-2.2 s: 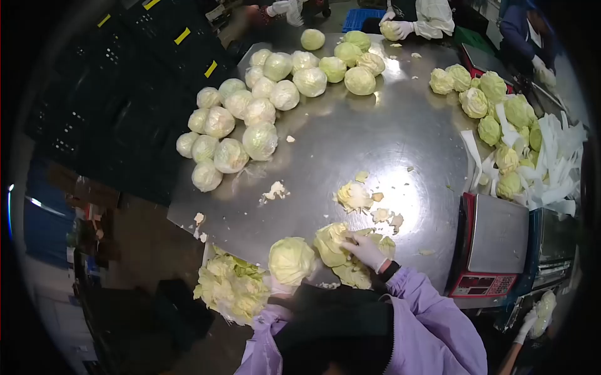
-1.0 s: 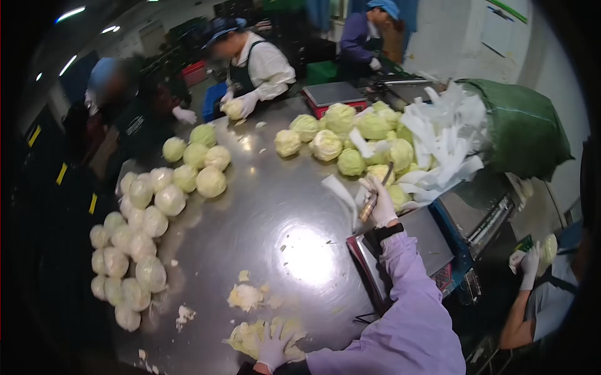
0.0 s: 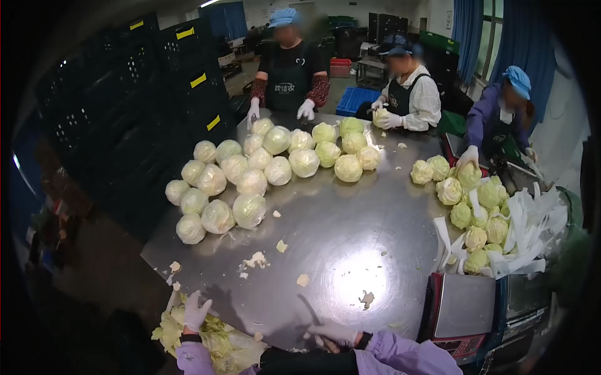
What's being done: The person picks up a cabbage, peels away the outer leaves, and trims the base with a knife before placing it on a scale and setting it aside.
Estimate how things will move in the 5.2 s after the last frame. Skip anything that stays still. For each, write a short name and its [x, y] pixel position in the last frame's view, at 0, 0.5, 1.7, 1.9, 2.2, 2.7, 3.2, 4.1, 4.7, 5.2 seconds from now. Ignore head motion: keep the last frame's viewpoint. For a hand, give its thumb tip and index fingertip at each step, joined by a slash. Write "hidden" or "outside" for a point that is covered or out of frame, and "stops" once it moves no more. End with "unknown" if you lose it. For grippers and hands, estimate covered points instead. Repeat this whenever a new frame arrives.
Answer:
curved knife with wooden handle: [315, 321] [338, 300] [329, 261] [319, 292] [330, 308] [328, 314] [322, 305] [321, 307] [378, 311] [313, 308]
light green cabbage: [217, 217] [216, 215] [301, 286] [296, 317] [300, 313] [299, 312] [305, 309] [293, 321] [290, 323] [297, 320]
clear plastic wrap: [217, 217] [216, 215] [301, 285] [297, 315] [300, 312] [301, 311] [308, 306] [299, 314] [295, 329] [299, 325]
left hand: [211, 304]/[198, 292] [236, 214]/[218, 198] [301, 292]/[282, 266] [308, 326]/[288, 300] [316, 326]/[293, 299] [316, 324]/[293, 297] [324, 314]/[304, 291] [296, 334]/[282, 306] [295, 334]/[283, 309] [303, 317]/[295, 304]
right hand: [310, 331]/[303, 328] [333, 305]/[331, 307] [328, 271]/[320, 269] [320, 303]/[318, 299] [328, 312]/[332, 310] [328, 327]/[330, 325] [326, 316]/[331, 314] [320, 308]/[315, 310] [380, 323]/[377, 327] [307, 314]/[312, 304]

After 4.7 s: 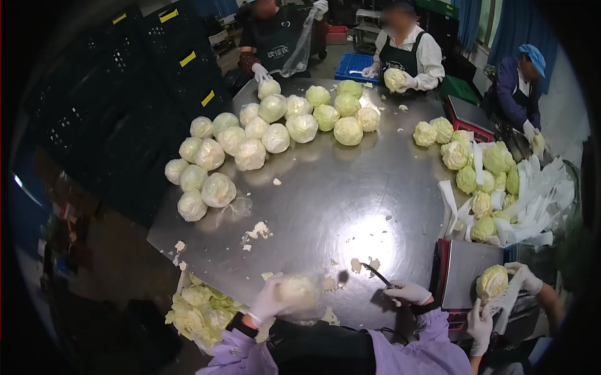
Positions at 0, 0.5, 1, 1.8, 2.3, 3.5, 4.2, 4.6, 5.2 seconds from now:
curved knife with wooden handle: [383, 279] [317, 277] [301, 259] [337, 267] [362, 287] [341, 264] [340, 256] [343, 252] [346, 234]
light green cabbage: [296, 294] [302, 292] [300, 297] [321, 294] [327, 286] [312, 265] [327, 254] [328, 254] [336, 249]
clear plastic wrap: [300, 300] [304, 296] [301, 302] [307, 298] [310, 288] [190, 326] stops
left hand: [299, 305]/[286, 280] [306, 287]/[297, 274] [296, 292]/[290, 279] [293, 283]/[308, 279] [301, 280]/[318, 275] [319, 287]/[292, 255] [340, 270]/[315, 244] [340, 270]/[317, 242] [346, 265]/[326, 238]
right hand: [386, 292]/[383, 297] [310, 284]/[315, 273] [301, 273]/[301, 271] [333, 282]/[340, 267] [370, 294]/[368, 290] [335, 270]/[332, 272] [342, 261]/[346, 244] [344, 258]/[347, 242] [350, 241]/[352, 243]

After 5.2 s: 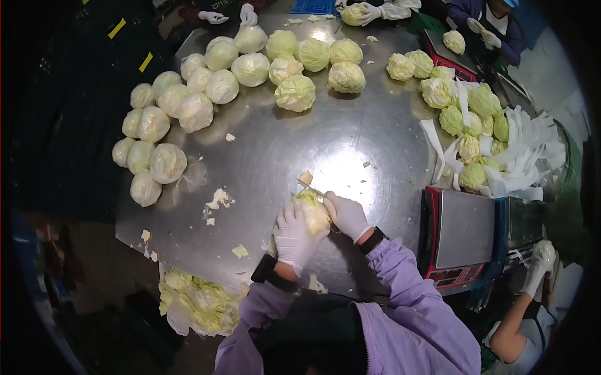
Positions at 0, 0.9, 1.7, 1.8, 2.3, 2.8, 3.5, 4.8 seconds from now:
curved knife with wooden handle: [319, 193] [331, 196] [323, 216] [325, 219] [325, 212] [321, 200] [290, 205] [326, 229]
light green cabbage: [310, 214] [312, 214] [301, 223] [301, 223] [280, 231] [275, 227] [266, 236] [295, 230]
left hand: [325, 231]/[296, 202] [321, 236]/[292, 208] [312, 246]/[280, 216] [312, 245]/[282, 217] [288, 253]/[258, 224] [289, 243]/[260, 214] [276, 253]/[247, 226] [279, 232]/[272, 206]
right hand: [325, 202]/[328, 202] [333, 201]/[336, 203] [315, 232]/[322, 214] [316, 234]/[321, 216] [319, 239]/[322, 217] [316, 211]/[315, 213] [291, 213]/[295, 201] [325, 223]/[307, 237]

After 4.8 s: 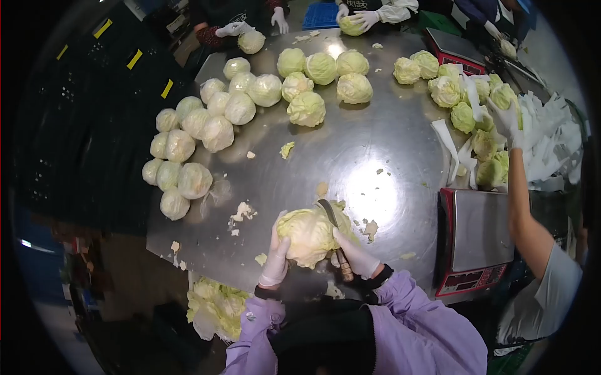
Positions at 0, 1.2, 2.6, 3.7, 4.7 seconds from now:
curved knife with wooden handle: [336, 234] hidden [405, 211] [395, 210] [372, 86]
light green cabbage: [306, 236] [326, 236] [337, 214] [405, 171] [462, 139]
bunch of loose cabbage leaves: [344, 228] [344, 228] [344, 228] [343, 226] [216, 283]
left hand: [289, 237]/[285, 214] [334, 255]/[312, 220] [316, 213]/[339, 203] [373, 243]/[370, 214] [250, 262]/[231, 250]
right hand: [334, 228]/[319, 243] [324, 220]/[327, 212] [400, 197]/[396, 199] [428, 181]/[406, 177] [353, 89]/[370, 84]

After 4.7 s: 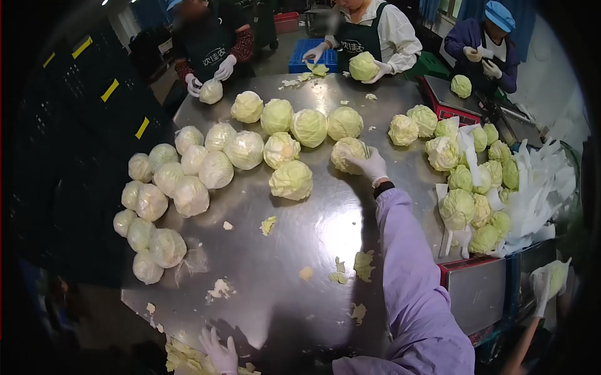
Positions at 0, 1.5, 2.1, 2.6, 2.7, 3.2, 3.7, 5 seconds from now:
curved knife with wooden handle: [367, 155] [363, 262] [308, 342] [325, 355] [319, 342] [302, 343] [305, 350] [304, 332]
cream-colored cabbage: [348, 156] [258, 342] [289, 364] [303, 356] [304, 355] [284, 355] [265, 350] [299, 338]
bunch of loose cabbage leaves: [199, 359] outside hidden hidden hidden hidden hidden hidden
left hand: [232, 342]/[212, 330] [231, 351]/[246, 332] [302, 371]/[270, 355] [316, 360]/[287, 342] [315, 361]/[287, 341] [293, 369]/[264, 340] [239, 366]/[251, 338] [316, 348]/[282, 328]
right hand: [347, 159]/[365, 150] [368, 271]/[369, 255] [313, 352]/[312, 346] [333, 361]/[334, 356] [327, 353]/[327, 346] [306, 352]/[299, 339] [306, 350]/[296, 346] [312, 337]/[313, 324]

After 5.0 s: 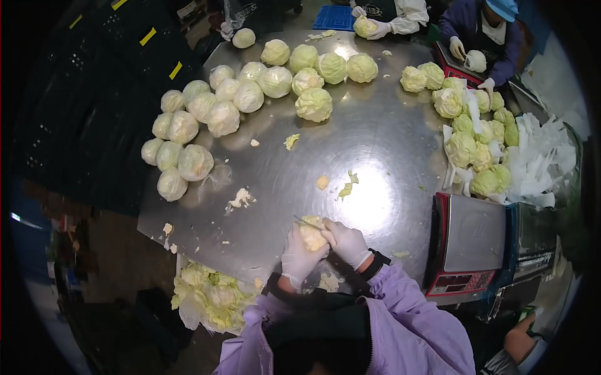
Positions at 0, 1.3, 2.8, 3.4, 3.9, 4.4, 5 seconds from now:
curved knife with wooden handle: [317, 228] [344, 222] [331, 219] [323, 217] [340, 221] [460, 174] [426, 136]
cream-colored cabbage: [312, 234] [307, 242] [277, 241] [284, 233] [307, 222] [479, 142] [503, 142]
bunch of loose cabbage leaves: hidden hidden [312, 254] [312, 254] [312, 254] [313, 246] [240, 261]
left hand: [326, 248]/[297, 222] [312, 253]/[287, 228] [252, 238]/[276, 230] [260, 238]/[283, 228] [290, 231]/[285, 216] [349, 254]/[340, 224] [272, 254]/[264, 236]
right hand: [324, 233]/[326, 221] [338, 233]/[337, 233] [318, 228]/[323, 204] [310, 226]/[310, 225] [333, 237]/[331, 218] [490, 157]/[480, 154] [425, 113]/[426, 107]

